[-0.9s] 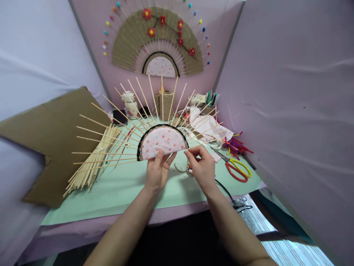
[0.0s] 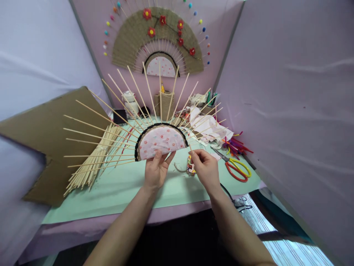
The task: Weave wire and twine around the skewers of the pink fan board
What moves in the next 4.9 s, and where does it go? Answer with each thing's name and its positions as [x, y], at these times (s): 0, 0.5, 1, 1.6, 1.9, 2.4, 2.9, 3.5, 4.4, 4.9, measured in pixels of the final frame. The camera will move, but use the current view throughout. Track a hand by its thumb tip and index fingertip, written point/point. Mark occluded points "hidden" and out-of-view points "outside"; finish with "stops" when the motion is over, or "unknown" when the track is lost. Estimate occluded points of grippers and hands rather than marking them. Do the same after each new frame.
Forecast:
pink semicircular fan board with skewers: [161, 142] [162, 142] [163, 141] [164, 143] [165, 144] [167, 145] [167, 144] [169, 146] [161, 141] [158, 139]
short wooden stick: [190, 149] [187, 152] [207, 135] hidden hidden hidden hidden hidden hidden [232, 160]
left hand: [160, 149]/[157, 145] [162, 149]/[158, 146] [162, 148]/[159, 145] [163, 148]/[161, 147] [163, 148]/[162, 147] [166, 149]/[164, 147] [166, 149]/[165, 147] [168, 150]/[166, 148] [160, 146]/[158, 145] [155, 144]/[153, 143]
right hand: [192, 152]/[190, 156] [188, 153]/[188, 156] [210, 138]/[208, 140] [200, 151]/[195, 153] [200, 151]/[196, 153] [204, 147]/[199, 148] [202, 152]/[197, 153] [204, 150]/[199, 150] [242, 178]/[238, 176] [238, 159]/[234, 160]

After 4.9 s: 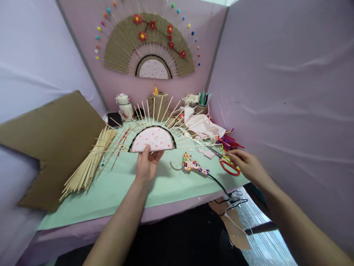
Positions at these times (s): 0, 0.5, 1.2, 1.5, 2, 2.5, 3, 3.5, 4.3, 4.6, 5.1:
pink semicircular fan board with skewers: [153, 139] [146, 138] [147, 138] [148, 139] [149, 137] [154, 138] [161, 132] [201, 124] [154, 141] [139, 151] [140, 153]
colorful patterned glue gun: [194, 165] [194, 165] [194, 165] [194, 165] [194, 165] [194, 165] [194, 165] [194, 165] [194, 165] [190, 164] [203, 162]
short wooden stick: [224, 155] [207, 141] [198, 151] hidden hidden hidden hidden hidden hidden hidden hidden
left hand: [150, 144]/[148, 143] [143, 142]/[142, 141] [145, 143]/[144, 142] [144, 143]/[143, 142] [146, 144]/[144, 141] [150, 145]/[150, 140] [147, 145]/[145, 144] [146, 146]/[150, 155] [150, 147]/[147, 143] [137, 156]/[133, 151] [138, 159]/[135, 155]
right hand: [229, 154]/[226, 156] [209, 144]/[208, 143] [201, 151]/[200, 153] [195, 147]/[190, 147] [203, 145]/[203, 150] [159, 147]/[161, 145] [167, 136]/[172, 135] [206, 128]/[209, 130] [162, 150]/[163, 152] [188, 168]/[190, 162] [204, 165]/[208, 160]

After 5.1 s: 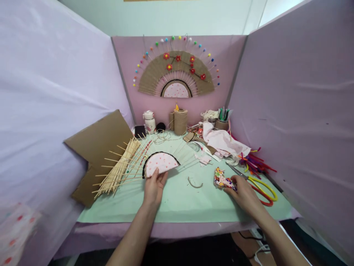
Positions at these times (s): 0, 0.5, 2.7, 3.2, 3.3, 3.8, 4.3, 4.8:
pink semicircular fan board with skewers: [160, 163] [163, 164] [168, 172] stops
small jute twine spool: [171, 120] [171, 120] [171, 120] [170, 121] [170, 120] [165, 118] [166, 118] [159, 117]
right hand: [226, 185]/[230, 180] [209, 169]/[212, 159] [167, 105]/[165, 105] [170, 113]/[170, 114] [169, 112]/[168, 112] [167, 109]/[165, 106] [168, 108]/[167, 104] [189, 87]/[188, 84]

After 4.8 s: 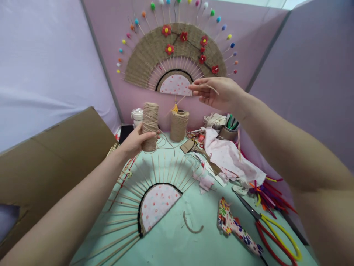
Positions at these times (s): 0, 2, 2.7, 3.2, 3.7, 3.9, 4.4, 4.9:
small jute twine spool: [150, 127] [151, 123] [168, 130] [171, 130] [170, 131] [171, 132] [170, 138] [170, 138]
left hand: [156, 134]/[155, 127] [160, 128]/[151, 119] [176, 138]/[168, 129] [176, 138]/[170, 127] [175, 139]/[166, 126] [173, 139]/[162, 126] outside/[173, 242] [165, 236]/[156, 232]

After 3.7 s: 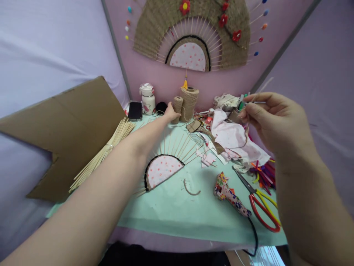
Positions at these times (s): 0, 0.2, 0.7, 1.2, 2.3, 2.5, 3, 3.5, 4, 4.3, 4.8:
pink semicircular fan board with skewers: [162, 169] [162, 169] [162, 169] [163, 166] [90, 141] [166, 122] [180, 137] [171, 138] [173, 143] stops
left hand: [181, 117]/[172, 103] [179, 116]/[169, 102] [180, 212]/[173, 194] [166, 189]/[159, 186] [78, 174]/[51, 162] [158, 140]/[150, 135] [173, 150]/[169, 144] [167, 144]/[164, 136] [173, 151]/[173, 139] [174, 152]/[174, 140] [176, 154]/[175, 141]
right hand: [244, 106]/[243, 101] [235, 124]/[234, 127] [181, 166]/[178, 168] [179, 169]/[174, 167] [207, 155]/[203, 155] [207, 158]/[204, 156] [188, 151]/[192, 155] [186, 154]/[187, 158] [194, 145]/[188, 130] [192, 146]/[187, 133] [190, 147]/[184, 134]

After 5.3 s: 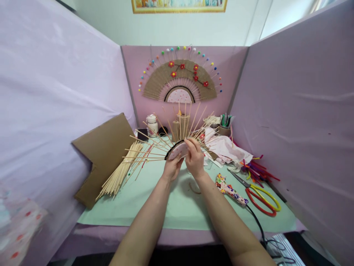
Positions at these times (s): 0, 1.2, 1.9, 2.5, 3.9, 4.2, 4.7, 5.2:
pink semicircular fan board with skewers: [178, 151] [181, 149] [166, 145] [168, 145] [175, 145] [174, 145] [170, 146] [164, 145]
left hand: [183, 154]/[180, 146] [181, 154]/[178, 148] [165, 147]/[163, 145] [163, 148]/[162, 146] [163, 147]/[165, 144] [163, 149]/[164, 145] [170, 149]/[169, 145] [165, 148]/[164, 146]
right hand: [190, 149]/[184, 139] [179, 155]/[170, 146] [174, 161]/[172, 161] [171, 170]/[172, 155] [184, 149]/[184, 149] [192, 145]/[189, 149] [190, 145]/[183, 149] [174, 172]/[175, 173]

